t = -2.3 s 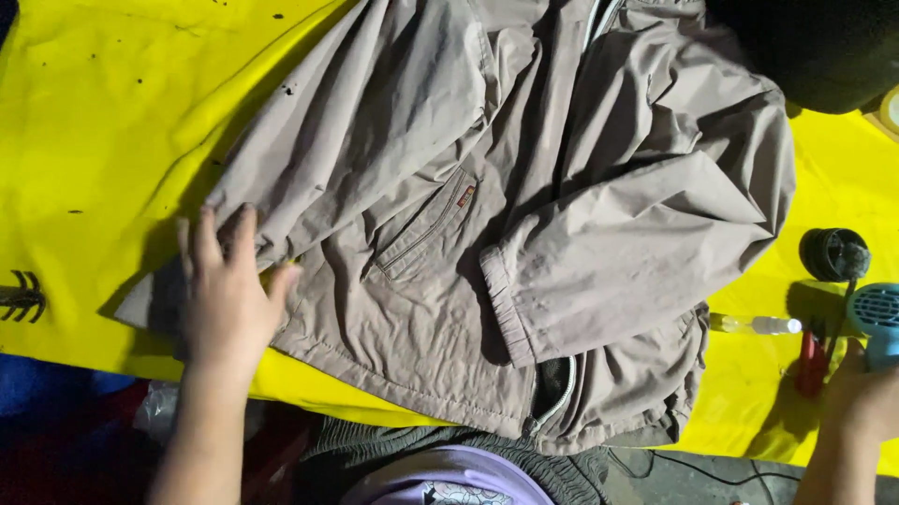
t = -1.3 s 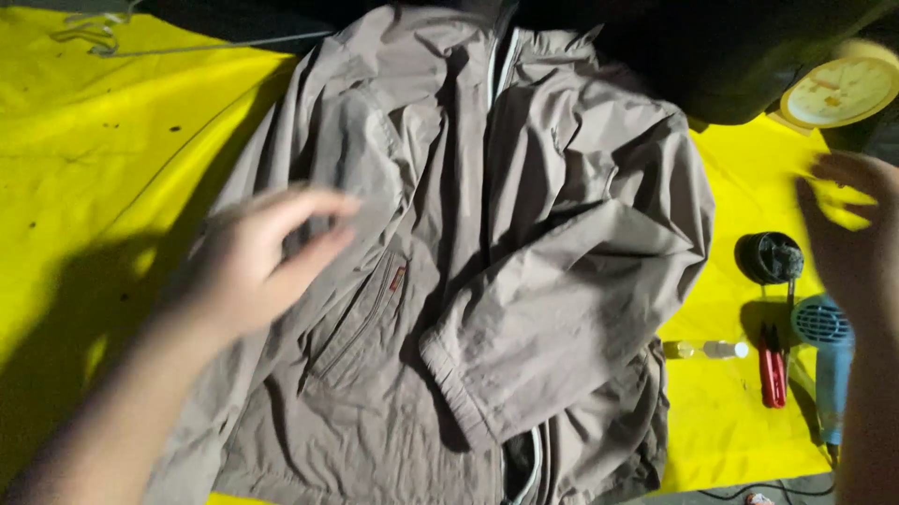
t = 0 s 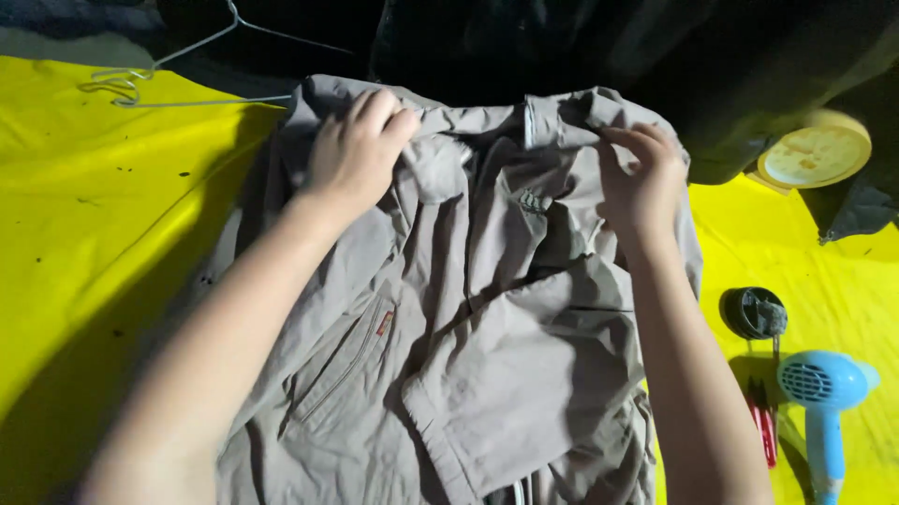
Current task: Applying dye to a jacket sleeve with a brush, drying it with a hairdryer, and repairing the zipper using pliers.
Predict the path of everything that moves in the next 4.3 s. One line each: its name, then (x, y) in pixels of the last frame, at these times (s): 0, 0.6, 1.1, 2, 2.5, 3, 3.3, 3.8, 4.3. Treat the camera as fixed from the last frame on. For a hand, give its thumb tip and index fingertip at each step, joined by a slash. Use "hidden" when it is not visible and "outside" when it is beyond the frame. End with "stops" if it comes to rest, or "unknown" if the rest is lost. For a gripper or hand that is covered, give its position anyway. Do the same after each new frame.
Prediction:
grey-beige zip jacket: (457, 295) (405, 393) (393, 370) (385, 354) (393, 349) (421, 353) (426, 355) (428, 363) (394, 368)
left hand: (399, 133)/(398, 130) (395, 348)/(340, 372) (392, 398)/(382, 393) (432, 421)/(423, 396) (419, 401)/(422, 393) (425, 388)/(431, 385) (428, 394)/(429, 388) (425, 397)/(425, 389) (411, 397)/(410, 387)
right hand: (603, 144)/(600, 136) (505, 382)/(497, 376) (470, 437)/(459, 428) (443, 403)/(433, 404) (439, 389)/(432, 393) (554, 439)/(534, 432) (771, 470)/(746, 471) (748, 430)/(773, 427) (763, 453)/(763, 459)

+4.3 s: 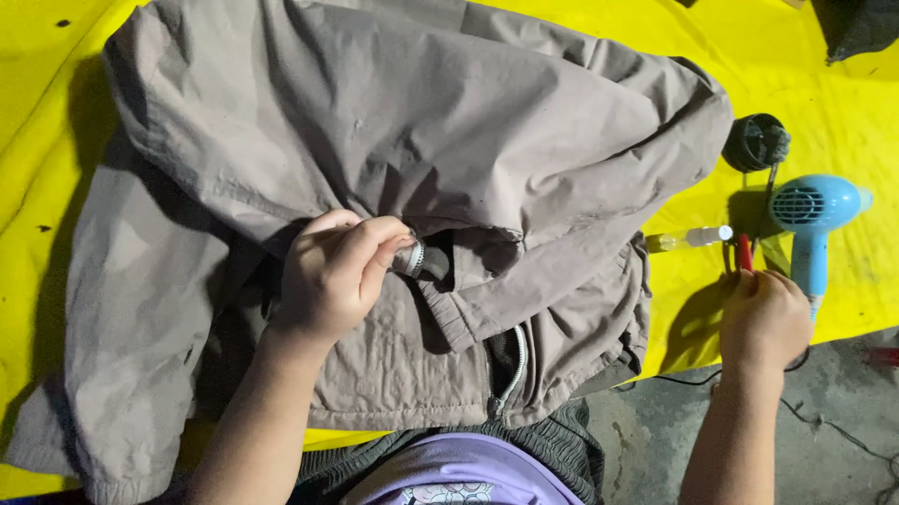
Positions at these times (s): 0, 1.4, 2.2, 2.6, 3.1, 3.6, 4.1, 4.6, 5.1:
grey-beige zip jacket: (379, 203) (350, 202) (352, 206) (352, 208) (353, 210) (349, 221) (367, 219) (364, 212) (369, 210)
red-handled snips: (744, 257) (465, 275) (464, 280) (466, 280) (477, 283) (682, 270) (707, 298) (723, 300) (723, 300)
left hand: (403, 235)/(400, 226) (405, 244)/(405, 241) (407, 245)/(409, 238) (408, 245)/(410, 238) (409, 246)/(412, 239) (283, 264)/(326, 289) (402, 325)/(367, 352) (307, 343)/(302, 364) (227, 374)/(225, 363)
right hand: (751, 273)/(750, 280) (481, 294)/(481, 269) (480, 299)/(478, 276) (481, 297)/(480, 275) (491, 306)/(493, 276) (675, 284)/(676, 276) (705, 303)/(710, 309) (714, 299)/(732, 298) (466, 264)/(471, 240)

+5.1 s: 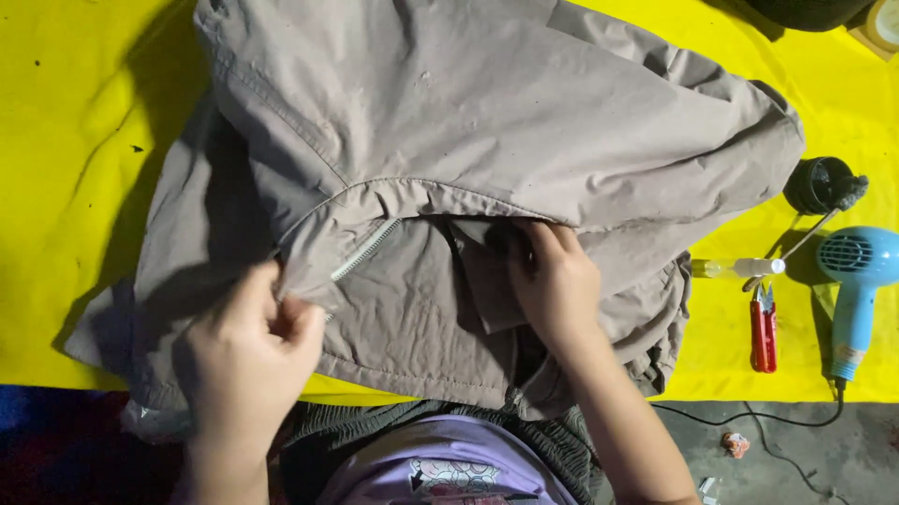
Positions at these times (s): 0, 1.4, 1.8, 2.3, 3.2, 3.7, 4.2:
grey-beige zip jacket: (435, 175) (437, 183) (441, 188) (445, 194) (452, 189) (454, 192) (450, 197)
left hand: (282, 301)/(283, 290) (299, 270)/(333, 252) (247, 304)/(315, 265) (222, 310)/(300, 264) (573, 264)/(628, 222) (519, 231)/(561, 227) (411, 269)/(421, 252)
right hand: (512, 248)/(522, 225) (738, 289)/(763, 276) (600, 313)/(583, 295) (663, 316)/(674, 278) (637, 318)/(628, 291) (690, 312)/(672, 302) (651, 321)/(631, 285)

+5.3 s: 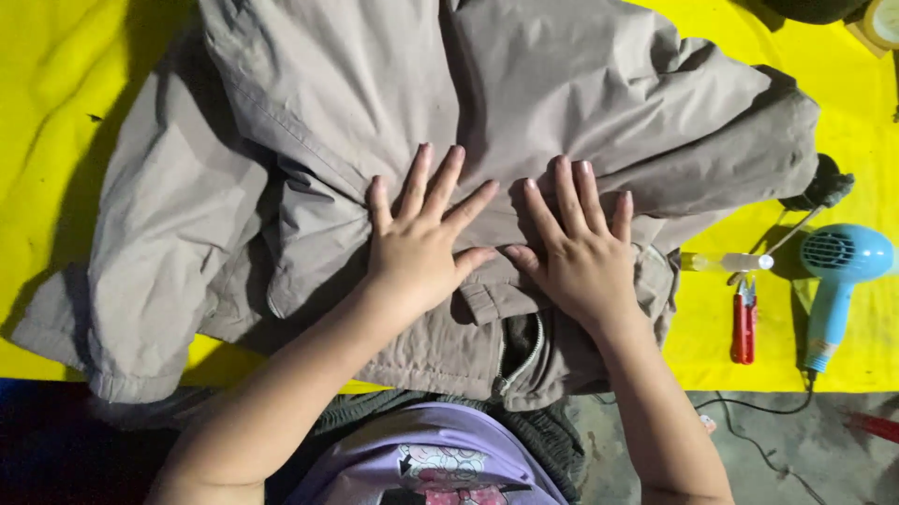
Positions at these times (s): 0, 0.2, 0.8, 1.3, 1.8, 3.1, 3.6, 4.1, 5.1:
grey-beige zip jacket: (428, 175) (420, 168) (421, 192) (441, 172) (447, 171) (444, 173) (414, 189) (403, 183) (407, 181)
dye brush with dark padded tip: (811, 217) (811, 217) (811, 217) (811, 217) (811, 217) outside (295, 298) (570, 266) (504, 226)
left hand: (498, 256)/(498, 180) (493, 277)/(475, 177) (330, 346)/(278, 265) (325, 260)/(301, 273) (236, 222)/(274, 189) (244, 245)/(282, 199) (263, 245)/(270, 235) (254, 237)/(265, 238) (258, 233)/(264, 221)
right hand: (504, 251)/(526, 182) (519, 259)/(550, 187) (612, 302)/(658, 247) (574, 302)/(615, 242) (846, 298)/(842, 305) (834, 304)/(827, 283) (398, 340)/(376, 310) (639, 331)/(612, 299) (558, 294)/(540, 266)

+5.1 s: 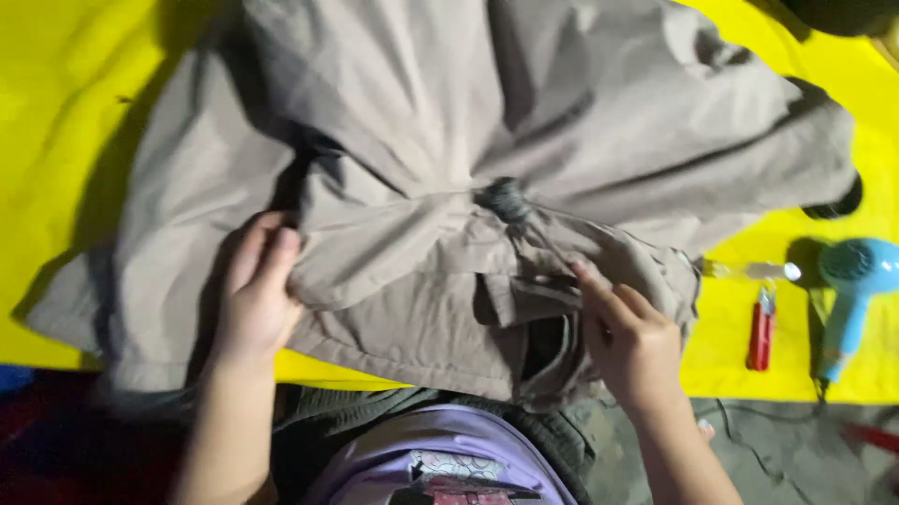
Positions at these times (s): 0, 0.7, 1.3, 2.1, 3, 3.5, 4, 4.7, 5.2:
grey-beige zip jacket: (442, 182) (468, 193) (462, 193) (444, 184) (442, 184) (455, 187) (461, 184) (469, 180) (455, 184)
dye brush with dark padded tip: (537, 231) (708, 345) (694, 333) (447, 261) (367, 291) (629, 318) (423, 288) (673, 360) (369, 261)
left hand: (292, 230)/(297, 218) (284, 234)/(300, 225) (285, 236)/(300, 223) (286, 241)/(301, 221) (287, 234)/(297, 202) (290, 235)/(291, 200) (289, 237)/(298, 200) (287, 235)/(295, 206) (308, 245)/(291, 202)
right hand: (589, 302)/(573, 274) (741, 414)/(738, 388) (713, 398)/(714, 378) (519, 321)/(495, 296) (458, 324)/(436, 309) (679, 386)/(666, 359) (503, 335)/(485, 307) (710, 433)/(709, 407) (457, 311)/(439, 292)

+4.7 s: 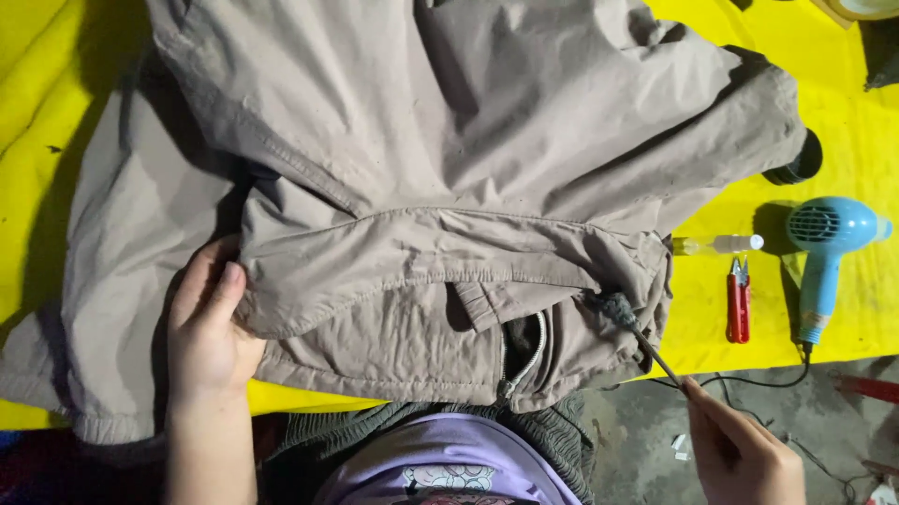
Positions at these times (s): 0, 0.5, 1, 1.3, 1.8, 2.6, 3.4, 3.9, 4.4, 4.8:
grey-beige zip jacket: (421, 189) (404, 196) (374, 199) (345, 215) (348, 207) (390, 196) (385, 206) (396, 185) (428, 183) (425, 183)
dye brush with dark padded tip: (646, 345) (323, 285) (607, 256) (559, 254) (514, 239) (552, 233) (465, 323) (518, 244) (686, 322) (615, 272)
left hand: (236, 268)/(244, 237) (259, 276)/(238, 234) (164, 289)/(226, 214) (122, 311)/(251, 220) (178, 330)/(212, 242) (280, 254)/(272, 232) (312, 336)/(323, 300) (256, 328)/(240, 277) (238, 314)/(211, 246) (190, 294)/(179, 264)
right hand: (690, 413)/(687, 387) (420, 324)/(397, 309) (640, 312)/(638, 299) (587, 323)/(584, 304) (554, 293)/(551, 273) (589, 289)/(586, 267) (530, 345)/(517, 332) (574, 297)/(561, 269) (727, 387)/(726, 361) (661, 336)/(659, 306)

